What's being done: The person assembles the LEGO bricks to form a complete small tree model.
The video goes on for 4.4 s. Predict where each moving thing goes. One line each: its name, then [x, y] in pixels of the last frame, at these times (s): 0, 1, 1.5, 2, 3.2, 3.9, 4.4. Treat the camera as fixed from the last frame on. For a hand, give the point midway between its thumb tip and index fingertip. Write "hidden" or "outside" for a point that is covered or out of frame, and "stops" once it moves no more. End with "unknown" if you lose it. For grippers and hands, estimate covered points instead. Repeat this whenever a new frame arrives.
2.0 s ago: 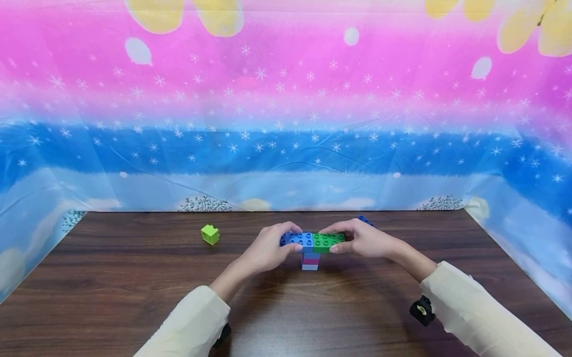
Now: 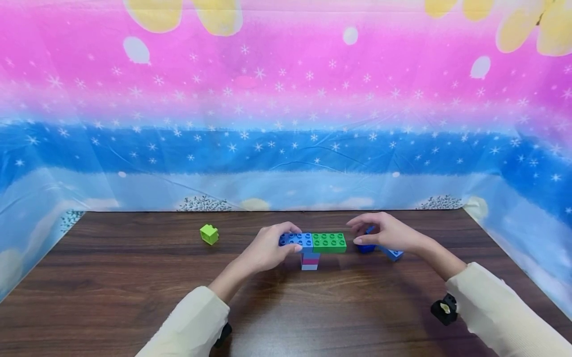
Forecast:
light blue long LEGO brick: [394, 254] [394, 254] [387, 245] [387, 245] [387, 239] [361, 225] [332, 230]
right hand: [342, 231] [373, 236] [375, 239] [375, 239] [378, 234] [352, 222] [325, 225]

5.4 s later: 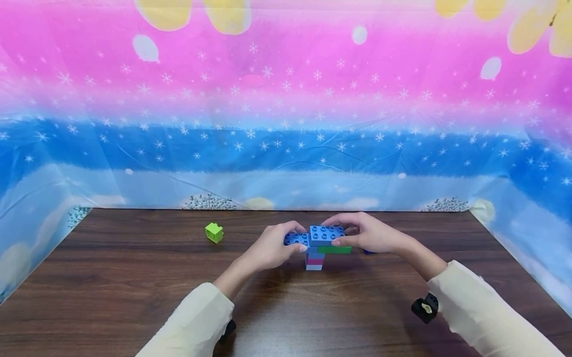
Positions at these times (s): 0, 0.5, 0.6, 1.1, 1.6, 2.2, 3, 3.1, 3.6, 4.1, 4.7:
left hand: [301, 236] [301, 235] [303, 234] [309, 229] [308, 229] [308, 230] [309, 229] [308, 229] [294, 218] [256, 208] [224, 214]

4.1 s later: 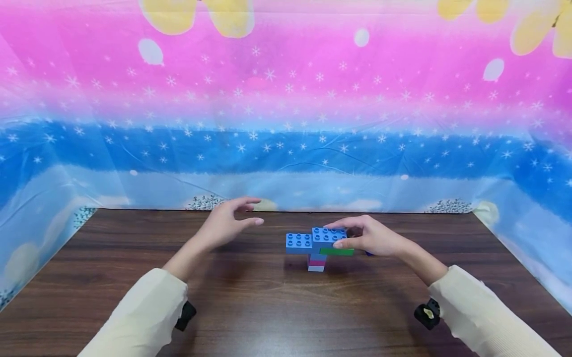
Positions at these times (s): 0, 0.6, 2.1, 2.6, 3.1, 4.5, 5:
lime green square LEGO brick: [217, 233] [217, 233] [221, 239] [234, 242] [247, 242] [301, 234] [305, 236]
left hand: [259, 209] [227, 215] [227, 236] [236, 236] [248, 237] [297, 228] [301, 230]

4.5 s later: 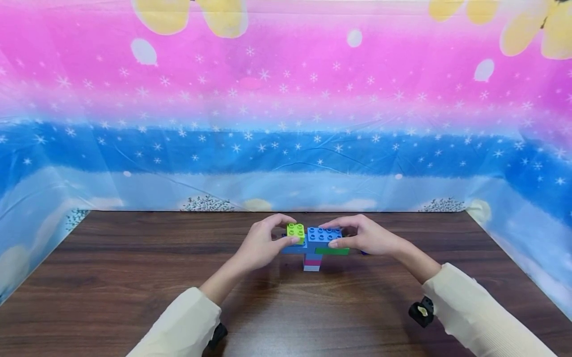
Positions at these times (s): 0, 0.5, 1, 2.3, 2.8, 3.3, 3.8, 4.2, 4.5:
right hand: [318, 233] [318, 234] [318, 234] [318, 233] [317, 233] [318, 233] [334, 224] [349, 221] [356, 220]

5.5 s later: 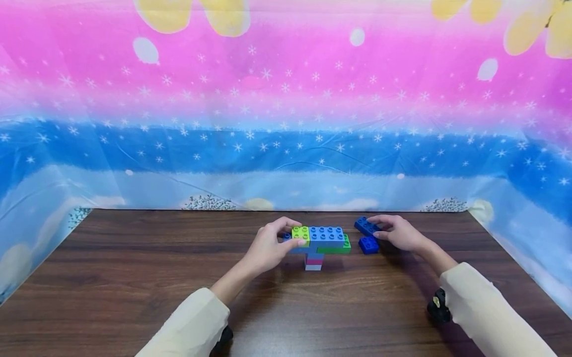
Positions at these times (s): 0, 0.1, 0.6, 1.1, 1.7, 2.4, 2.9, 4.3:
dark blue long LEGO brick: [368, 228] [368, 228] [372, 230] [375, 234] [377, 233] [371, 223] [354, 218] [319, 228]
right hand: [362, 224] [363, 224] [366, 227] [368, 230] [371, 228] [365, 219] [348, 213] [315, 223]

